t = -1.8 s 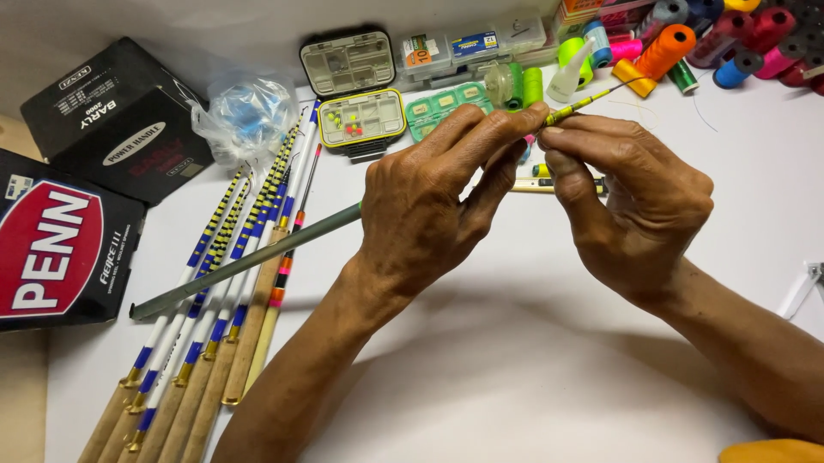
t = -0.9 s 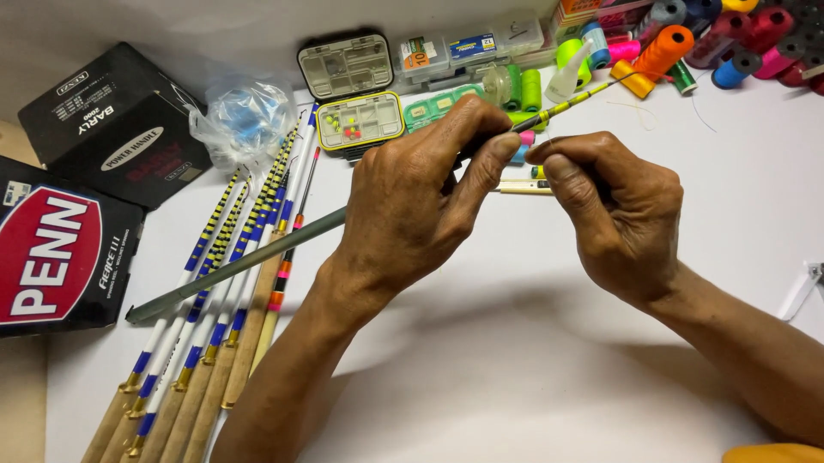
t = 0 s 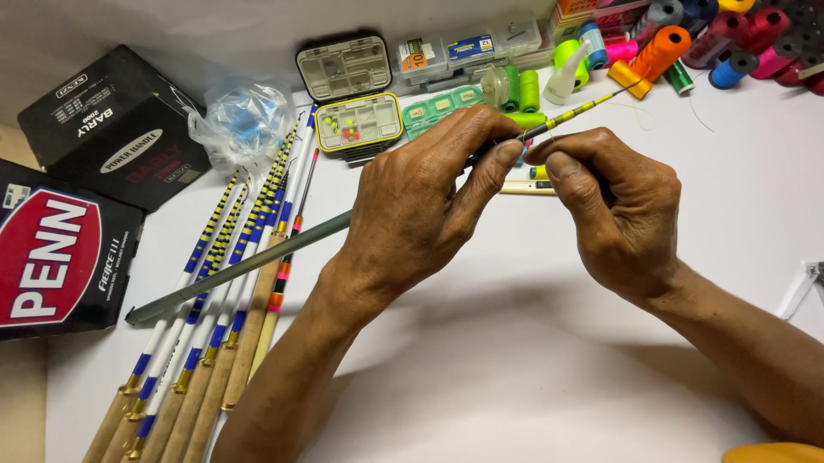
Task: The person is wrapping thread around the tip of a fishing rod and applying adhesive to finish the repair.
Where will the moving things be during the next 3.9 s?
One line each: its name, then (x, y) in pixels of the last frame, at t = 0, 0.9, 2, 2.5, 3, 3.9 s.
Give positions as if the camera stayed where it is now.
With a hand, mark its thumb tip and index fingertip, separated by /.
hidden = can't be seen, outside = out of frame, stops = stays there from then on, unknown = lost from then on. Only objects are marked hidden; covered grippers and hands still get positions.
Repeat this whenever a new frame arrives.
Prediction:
thin yellow thread strand: (529, 145) (559, 141) (554, 159) (529, 160) (528, 183) (568, 168)
left hand: (513, 150)/(516, 150) (503, 181)/(550, 111) (487, 192)/(560, 131) (480, 174)/(548, 115) (535, 174)/(546, 103) (553, 178)/(564, 130)
right hand: (561, 160)/(537, 162) (585, 158)/(546, 154) (547, 157)/(556, 175) (530, 182)/(526, 196) (523, 230)/(518, 230) (542, 174)/(547, 178)

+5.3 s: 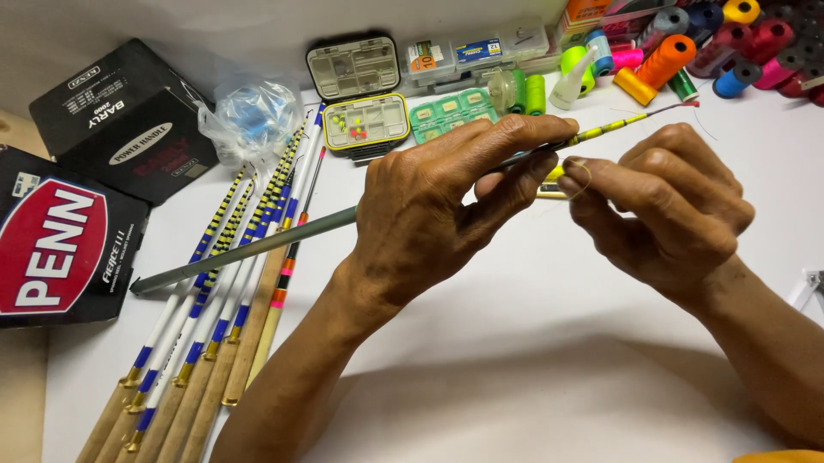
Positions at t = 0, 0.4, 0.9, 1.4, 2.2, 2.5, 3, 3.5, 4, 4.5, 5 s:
thin yellow thread strand: (583, 176) (591, 148) (566, 146) (615, 149) (570, 148) (564, 155) (586, 153) (587, 174) (565, 161) (555, 158) (553, 153)
left hand: (543, 161)/(569, 133) (551, 167)/(579, 134) (545, 160)/(571, 124) (543, 155)/(569, 123) (544, 157)/(567, 129) (543, 156)/(566, 132) (548, 171)/(576, 149) (541, 158)/(567, 134) (533, 152)/(556, 130) (523, 143)/(523, 116) (516, 139)/(503, 157)
right hand: (574, 181)/(578, 170) (601, 147)/(623, 141) (541, 201)/(562, 154) (661, 174)/(629, 170) (581, 169)/(578, 143) (578, 172)/(579, 176) (611, 135)/(642, 122) (604, 212)/(608, 212) (579, 200)/(571, 188) (571, 199)/(565, 179) (563, 183)/(559, 169)

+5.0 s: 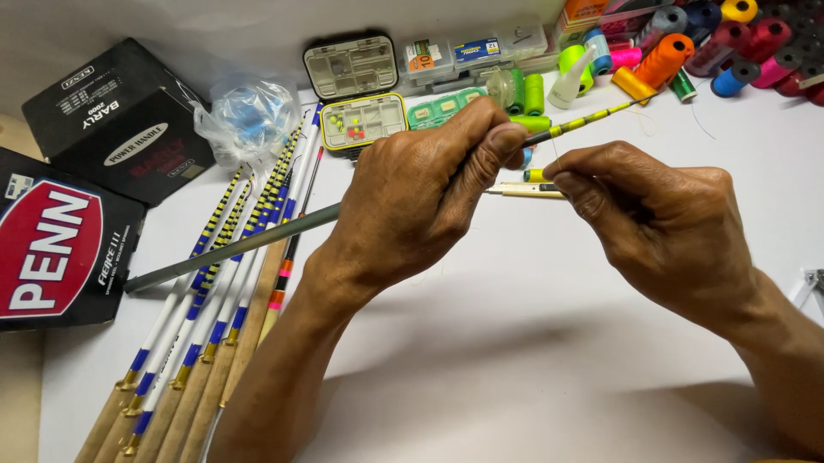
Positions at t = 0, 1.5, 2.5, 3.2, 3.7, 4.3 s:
dark fishing rod with yellow-banded tip: (340, 211) (347, 204) (351, 204) stops
left hand: (515, 140)/(502, 159) (533, 161)/(514, 148) (539, 168)/(513, 148) (535, 157)/(514, 151) (528, 149)/(511, 153) (530, 147)/(504, 158)
right hand: (563, 184)/(559, 170) (576, 166)/(564, 161) (575, 168)/(567, 162) (567, 169)/(558, 163) stops

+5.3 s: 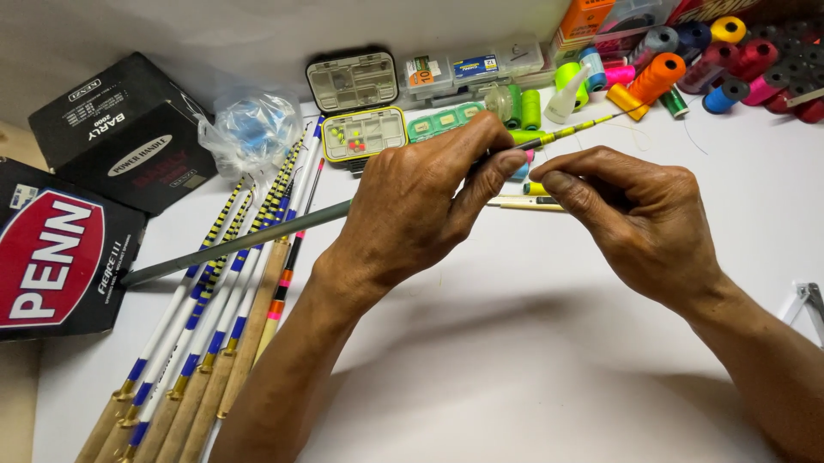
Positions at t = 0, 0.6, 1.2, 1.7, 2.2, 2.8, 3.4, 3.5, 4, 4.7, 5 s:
left hand: (521, 161)/(499, 164) (520, 166)/(499, 153) (517, 152)/(490, 149) (514, 156)/(482, 146) (517, 150)/(487, 150) (515, 149)/(488, 158) (513, 151)/(491, 165) (521, 161)/(495, 146) (513, 146)/(495, 146) (514, 144)/(482, 145) (506, 141)/(481, 151)
right hand: (553, 179)/(538, 177) (550, 180)/(536, 180) (546, 209)/(537, 199) (549, 228)/(537, 205) (555, 200)/(547, 191) (556, 190)/(550, 185) (556, 189)/(547, 184) (555, 190)/(546, 185) (555, 202)/(546, 194) (554, 203)/(545, 193) (560, 192)/(554, 183)

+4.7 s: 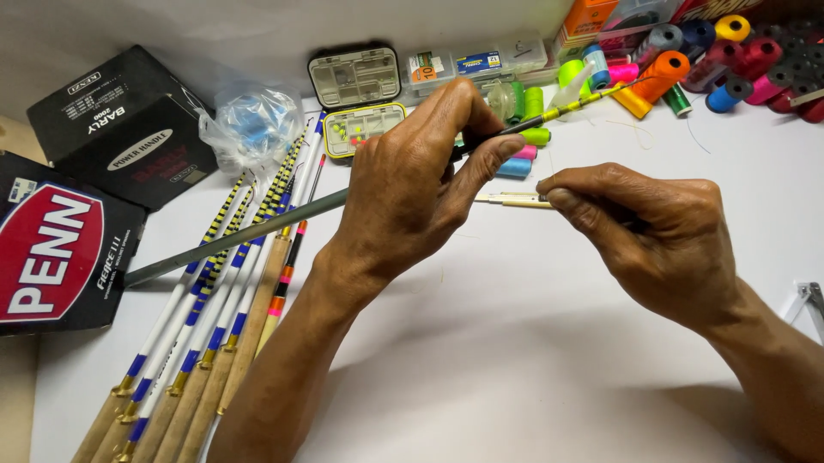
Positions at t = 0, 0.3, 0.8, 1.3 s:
left hand: (518, 140)/(486, 141) (511, 136)/(484, 147) (519, 142)/(488, 146) (529, 157)/(501, 142)
right hand: (557, 200)/(548, 190) (563, 189)/(557, 180) (570, 201)/(561, 189) (566, 185)/(557, 180)

